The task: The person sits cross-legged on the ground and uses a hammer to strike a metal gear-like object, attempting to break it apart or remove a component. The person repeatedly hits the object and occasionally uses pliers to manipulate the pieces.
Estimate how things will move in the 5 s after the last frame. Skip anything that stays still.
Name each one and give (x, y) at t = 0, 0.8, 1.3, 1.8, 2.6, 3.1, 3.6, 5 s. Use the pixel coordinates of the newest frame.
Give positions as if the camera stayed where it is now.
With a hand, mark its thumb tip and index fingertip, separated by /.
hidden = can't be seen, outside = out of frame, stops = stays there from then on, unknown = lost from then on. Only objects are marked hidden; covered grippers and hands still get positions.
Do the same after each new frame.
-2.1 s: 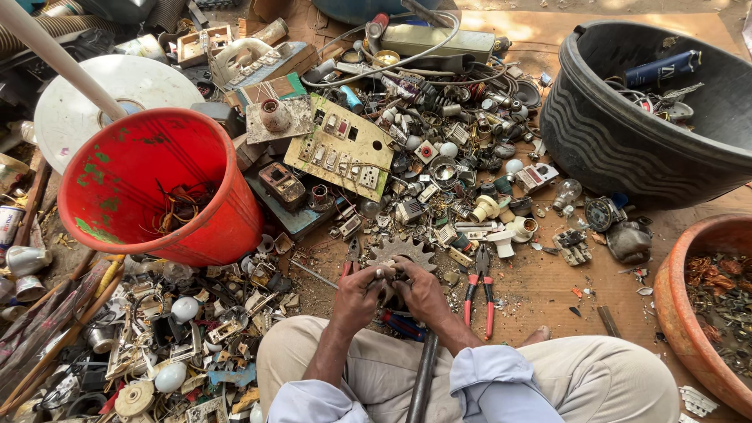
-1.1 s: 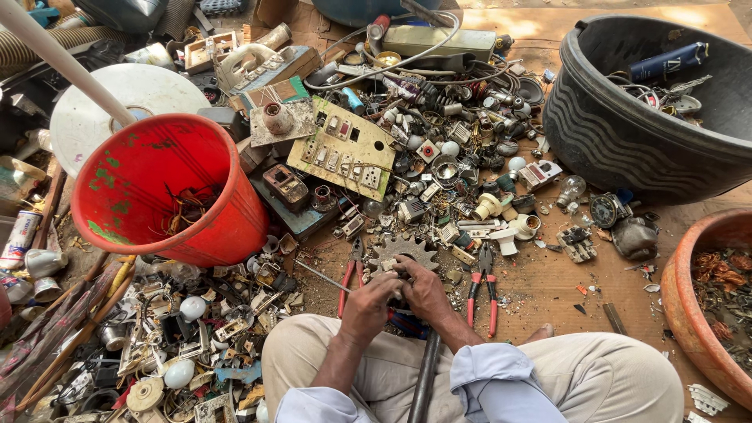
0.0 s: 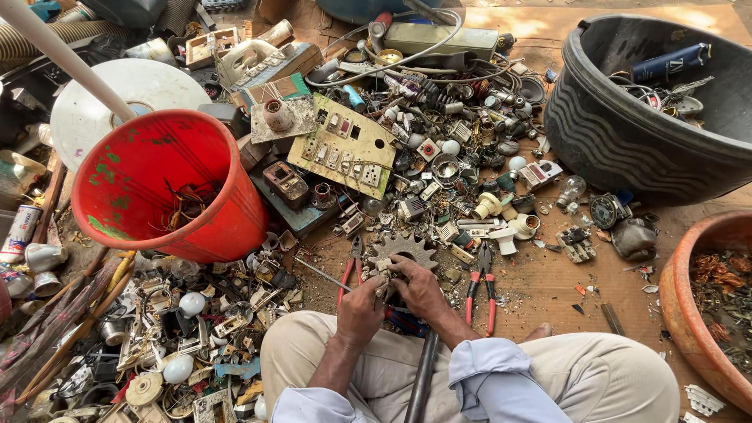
hammer with metal handle: (428, 358) (428, 358) (429, 352) (462, 332) (437, 314) (460, 298) (435, 317) hidden
small ceramic electrical socket piece: (384, 266) (386, 269) (384, 270) (384, 268) hidden hidden hidden (324, 248)
left hand: (379, 292)/(381, 278) (389, 282)/(390, 275) (390, 282)/(386, 284) (392, 281)/(384, 283) (383, 278)/(383, 283) (385, 276)/(383, 280) (361, 288)/(363, 289) (287, 256)/(301, 253)
right hand: (392, 280)/(390, 265) (414, 280)/(415, 262) (423, 340)/(450, 320) (451, 330)/(456, 286) (425, 303)/(434, 269) (450, 294)/(454, 280) (429, 309)/(438, 284) (330, 257)/(332, 231)

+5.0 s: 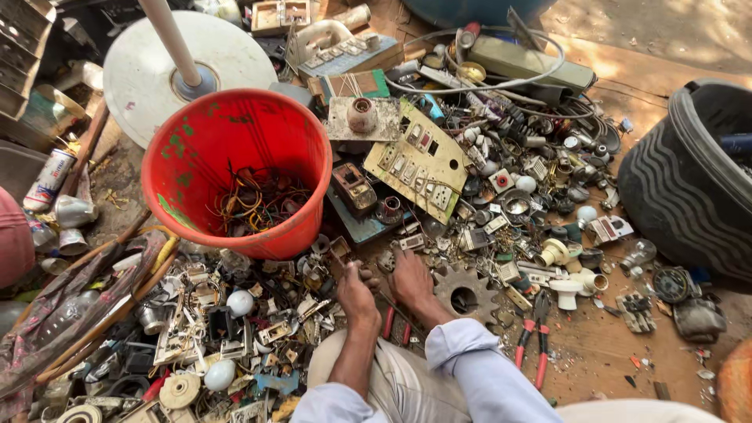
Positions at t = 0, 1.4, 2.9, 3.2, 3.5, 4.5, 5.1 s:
small ceramic electrical socket piece: (385, 262) (457, 304) (459, 304) (466, 297) stops
flat metal chisel blade: hidden hidden (424, 279) (431, 277) (434, 276) (444, 273) hidden
left hand: (349, 265)/(362, 263) (444, 272)/(447, 287) (412, 263)/(425, 281) (421, 261)/(432, 282) (424, 260)/(434, 281) (437, 264)/(450, 280) (450, 273)/(459, 264)
right hand: (390, 273)/(396, 245) (451, 321)/(465, 289) (451, 319)/(469, 294) (459, 309)/(482, 287) (454, 311)/(480, 291) (456, 309)/(474, 284) (457, 305)/(473, 281)

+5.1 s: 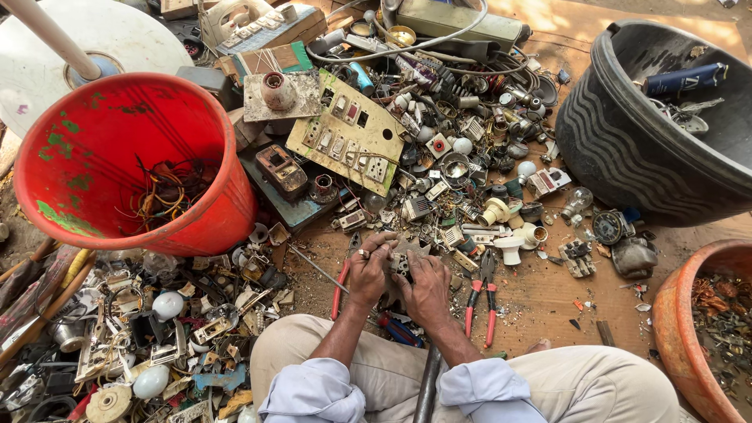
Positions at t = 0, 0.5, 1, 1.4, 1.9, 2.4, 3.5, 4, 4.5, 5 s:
small ceramic electrical socket piece: (399, 263) (401, 263) (401, 262) (403, 261) (400, 264) (398, 267) (388, 278) (389, 277) (395, 286) (391, 290)
left hand: (384, 246)/(392, 236) (382, 246)/(390, 236) (390, 246)/(397, 237) (393, 246)/(399, 235) (405, 253)/(412, 243) (359, 236)/(369, 230) (368, 247)/(368, 257) (391, 285)/(381, 270) (397, 302)/(392, 274) (396, 305)/(389, 273)
right hand: (395, 277)/(410, 251) (402, 277)/(413, 251) (399, 276)/(413, 250) (400, 276)/(413, 249) (409, 284)/(410, 256) (394, 282)/(406, 254) (412, 287)/(426, 267) (411, 351)/(421, 328) (409, 338)/(419, 317) (411, 317)/(420, 287)

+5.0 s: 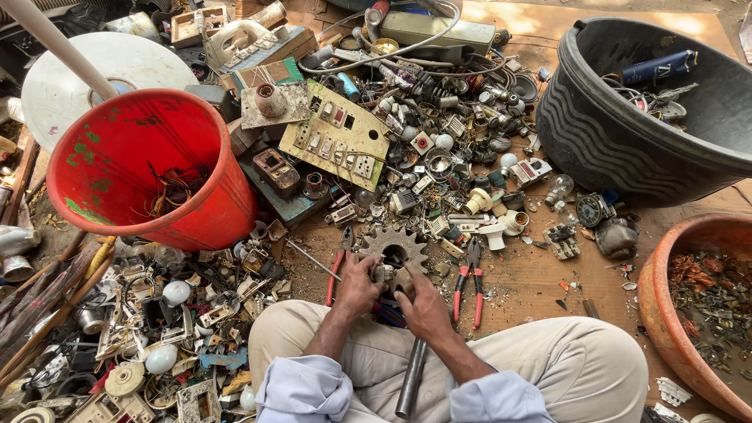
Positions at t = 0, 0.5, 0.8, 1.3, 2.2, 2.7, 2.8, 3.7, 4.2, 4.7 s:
small ceramic electrical socket piece: (380, 273) (380, 268) (378, 264) (384, 266) hidden hidden hidden hidden hidden (393, 263)
flat metal chisel blade: hidden hidden (353, 244) (372, 251) (381, 261) (390, 271) (391, 271) (390, 271) (391, 272) hidden
left hand: (385, 287)/(378, 259) (385, 281)/(375, 260) (345, 240)/(359, 236) (368, 246)/(377, 239) (378, 243)/(388, 237) (392, 253)/(403, 244) (393, 254)/(403, 245) (390, 257)/(388, 253) (389, 257)/(386, 255) (396, 263)/(390, 257)
right hand: (397, 296)/(407, 269) (389, 275)/(393, 260) (385, 274)/(392, 257) (387, 271)/(391, 259) (384, 279)/(389, 267) (391, 282)/(396, 274) (393, 282)/(397, 275) (387, 282)/(393, 259) (387, 282)/(393, 259) (387, 276)/(392, 267)

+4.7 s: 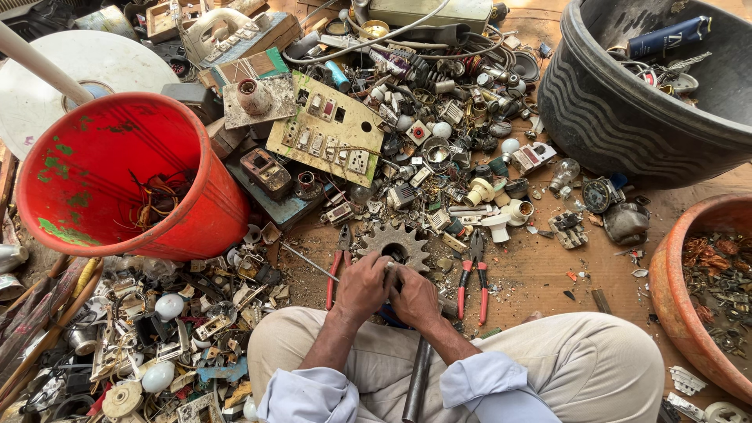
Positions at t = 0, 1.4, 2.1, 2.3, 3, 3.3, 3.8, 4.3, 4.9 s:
hammer with metal handle: (423, 357) (442, 331) (453, 322) (530, 368) (472, 324) (441, 335) (545, 366) (550, 364) (463, 315)
left hand: (394, 269)/(388, 263) (393, 281)/(390, 271) (397, 280)/(389, 276) (396, 281)/(389, 277) (390, 285)/(386, 274) (386, 289)/(384, 277) (388, 284)/(384, 276) (385, 286)/(381, 277) (363, 261)/(366, 274)
right hand: (386, 282)/(391, 271) (431, 336)/(443, 323) (443, 326)/(450, 303) (460, 340)/(459, 315) (463, 334)/(458, 318) (431, 341)/(438, 320) (465, 348)/(462, 321) (422, 334)/(429, 310) (463, 318)/(454, 319)

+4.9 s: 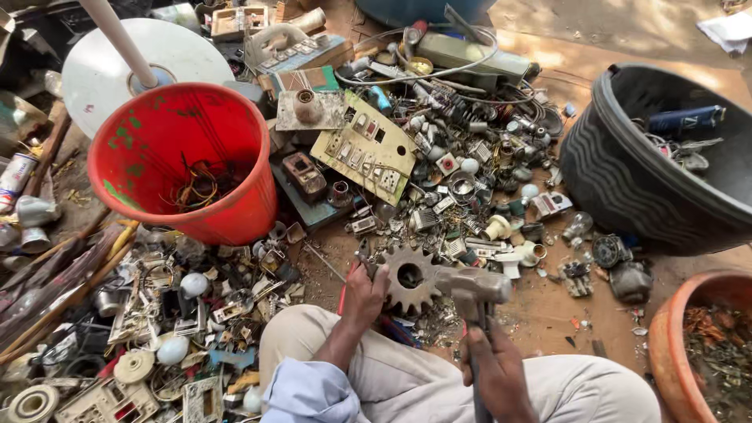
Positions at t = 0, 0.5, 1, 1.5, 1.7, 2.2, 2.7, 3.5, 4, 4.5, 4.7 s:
hammer with metal handle: (477, 329) (441, 367) (431, 362) (421, 376) (421, 380) (424, 379) (423, 387) stops
long screwdriver with blue and red handle: (338, 275) (338, 275) (338, 275) (338, 275) (338, 275) (338, 275) (366, 303) (368, 301) (406, 345) (393, 355) (392, 354)
small ceramic electrical socket piece: hidden hidden hidden (383, 286) (383, 286) (383, 284) (338, 277) (315, 271) (309, 276) (314, 273) (314, 271)
flat metal chisel blade: (369, 266) (376, 266) (376, 262) (346, 253) (321, 260) hidden hidden hidden hidden hidden hidden
left hand: (383, 268)/(383, 281) (376, 254)/(387, 257) (375, 251)/(389, 254) (360, 254)/(359, 247) (334, 262)/(333, 258) (379, 265)/(359, 263) (327, 263)/(329, 252) (296, 252)/(313, 257) stops
right hand: (476, 332)/(466, 333) (433, 349)/(429, 360) (425, 357)/(434, 349) (415, 354)/(422, 326) (412, 356)/(421, 330) (409, 362)/(416, 337) (398, 344)/(401, 334) (392, 337)/(404, 328) (436, 390)/(434, 370) (429, 411)/(430, 385) (429, 410)/(432, 382)

